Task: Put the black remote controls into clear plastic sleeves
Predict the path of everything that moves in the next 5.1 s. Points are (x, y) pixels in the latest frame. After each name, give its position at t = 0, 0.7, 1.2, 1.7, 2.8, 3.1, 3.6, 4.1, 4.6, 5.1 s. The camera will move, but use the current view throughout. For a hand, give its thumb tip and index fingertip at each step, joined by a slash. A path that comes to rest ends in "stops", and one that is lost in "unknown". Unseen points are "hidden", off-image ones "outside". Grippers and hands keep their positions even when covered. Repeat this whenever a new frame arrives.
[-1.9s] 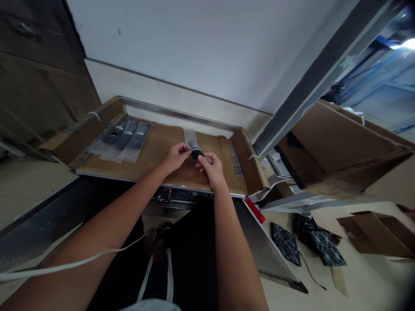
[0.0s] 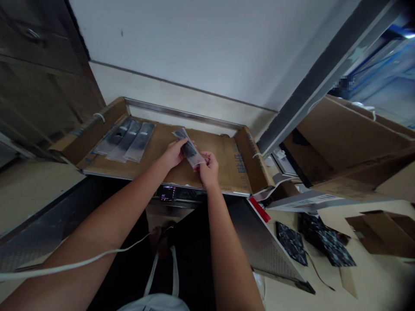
black remote control: (187, 147) (173, 143) (175, 143) (185, 149) (183, 148) (183, 147) (183, 146) (182, 143) stops
clear plastic sleeve: (189, 149) (178, 147) (180, 148) (188, 156) (186, 152) (186, 151) (186, 151) (184, 148) stops
left hand: (189, 139)/(191, 141) (171, 136)/(176, 133) (173, 138)/(177, 133) (184, 146)/(191, 141) (185, 138)/(183, 141) (184, 138)/(185, 141) (186, 139)/(183, 141) (184, 137)/(184, 139) (188, 140)/(184, 140) (186, 138)/(181, 139)
right hand: (199, 160)/(201, 154) (196, 162)/(196, 162) (194, 164)/(191, 161) (191, 157)/(191, 163) (189, 163)/(193, 169) (191, 162)/(195, 168) (187, 162)/(192, 169) (184, 164)/(190, 168) (185, 163)/(188, 166) (184, 166)/(187, 170)

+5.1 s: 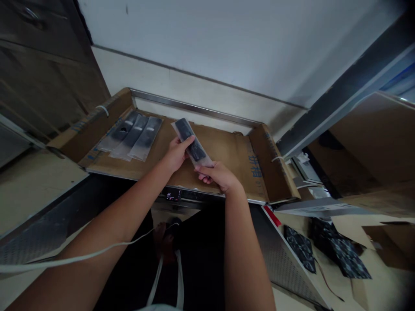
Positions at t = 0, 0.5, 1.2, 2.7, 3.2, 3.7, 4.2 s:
black remote control: (191, 141) (193, 143) (195, 145) (198, 145) (203, 148) (207, 152) (199, 140)
clear plastic sleeve: (194, 147) (196, 152) (197, 151) (200, 152) (205, 154) (210, 156) (200, 147)
left hand: (196, 136)/(191, 137) (198, 139)/(194, 139) (198, 138)/(195, 139) (201, 143)/(199, 142) (199, 142)/(200, 144) (200, 141)/(195, 134) (202, 146)/(198, 132)
right hand: (194, 168)/(197, 172) (206, 158)/(202, 168) (206, 162)/(206, 167) (205, 164)/(207, 171) (210, 162)/(209, 167) (213, 161)/(211, 167) (200, 160)/(201, 168)

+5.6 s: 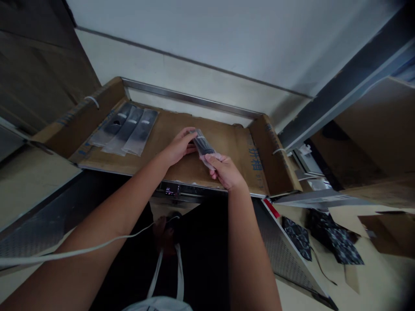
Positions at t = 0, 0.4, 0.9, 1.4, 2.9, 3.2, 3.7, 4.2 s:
black remote control: (203, 144) (192, 139) (164, 131) (162, 129) (156, 129) stops
clear plastic sleeve: (205, 149) (195, 146) (164, 139) (160, 137) (153, 135) stops
left hand: (198, 134)/(197, 131) (192, 132)/(188, 121) (169, 125)/(168, 113) (169, 132)/(170, 123) (185, 148)/(186, 141) stops
right hand: (205, 156)/(200, 158) (198, 162)/(199, 167) (210, 149)/(209, 155) stops

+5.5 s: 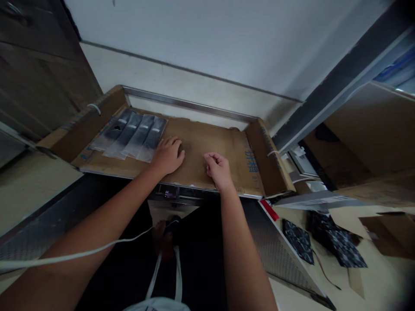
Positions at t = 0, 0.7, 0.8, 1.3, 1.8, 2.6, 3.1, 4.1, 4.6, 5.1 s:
black remote control: (154, 133) (154, 133) (154, 133) (154, 133) (154, 133) (171, 144) (194, 155) (210, 155) (217, 141) (213, 151)
clear plastic sleeve: (152, 139) (152, 139) (152, 139) (152, 139) (152, 139) (166, 152) (189, 163) (209, 163) (216, 144) hidden
left hand: (183, 151)/(183, 144) (183, 151)/(183, 144) (183, 151)/(183, 145) (183, 151)/(183, 144) (183, 151)/(183, 142) (178, 148)/(168, 143) (202, 155)/(198, 140) (210, 121)/(203, 138) (236, 100)/(221, 118) unknown
right hand: (204, 155)/(204, 158) (201, 155)/(200, 159) (201, 156)/(200, 160) (201, 156)/(200, 159) (202, 156)/(201, 159) (204, 154)/(202, 159) (199, 147)/(197, 155) (199, 155)/(203, 152) stops

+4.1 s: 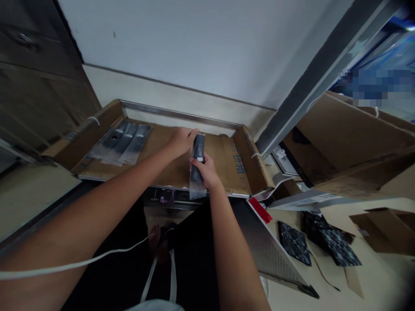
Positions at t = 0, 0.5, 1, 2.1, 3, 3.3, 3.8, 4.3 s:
black remote control: (198, 158) (203, 146) (200, 154) (229, 150) (234, 153) stops
clear plastic sleeve: (198, 165) (202, 148) hidden (161, 162) (161, 165) (161, 165) (162, 165) (174, 160)
left hand: (198, 129)/(193, 144) (216, 112)/(206, 127) unknown
right hand: (190, 158)/(194, 157) (189, 160)/(194, 156) (189, 160)/(195, 159) (226, 153)/(228, 148) (225, 153)/(221, 152) (227, 153)/(223, 151) (204, 150)/(202, 150) (181, 154)/(181, 157)

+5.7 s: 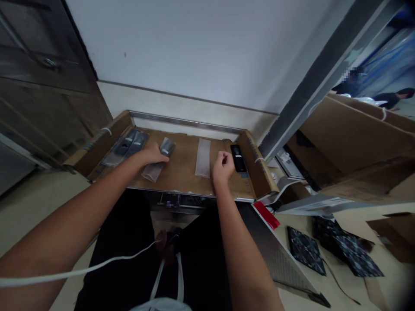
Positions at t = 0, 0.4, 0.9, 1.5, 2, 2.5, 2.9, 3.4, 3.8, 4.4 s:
black remote control: (162, 154) (185, 158) (183, 160) (187, 159) (184, 160) (219, 152) (227, 155) stops
clear plastic sleeve: (159, 160) (178, 170) (182, 169) (186, 148) (179, 141) (160, 127) (174, 168) (178, 169) (183, 170) (201, 162)
left hand: (169, 160)/(160, 151) (185, 173)/(176, 146) (185, 128)/(178, 144) (191, 120)/(186, 130) (191, 114)/(182, 118) (140, 107)/(140, 116) (159, 147)/(158, 151) unknown
right hand: (219, 154)/(216, 156) (180, 157)/(181, 159) (180, 162)/(182, 161) (179, 165)/(183, 160) (177, 171)/(182, 160) (211, 158)/(222, 151) (227, 156)/(230, 149) (227, 155)/(227, 155) (214, 157)/(209, 163) (206, 166)/(208, 173)

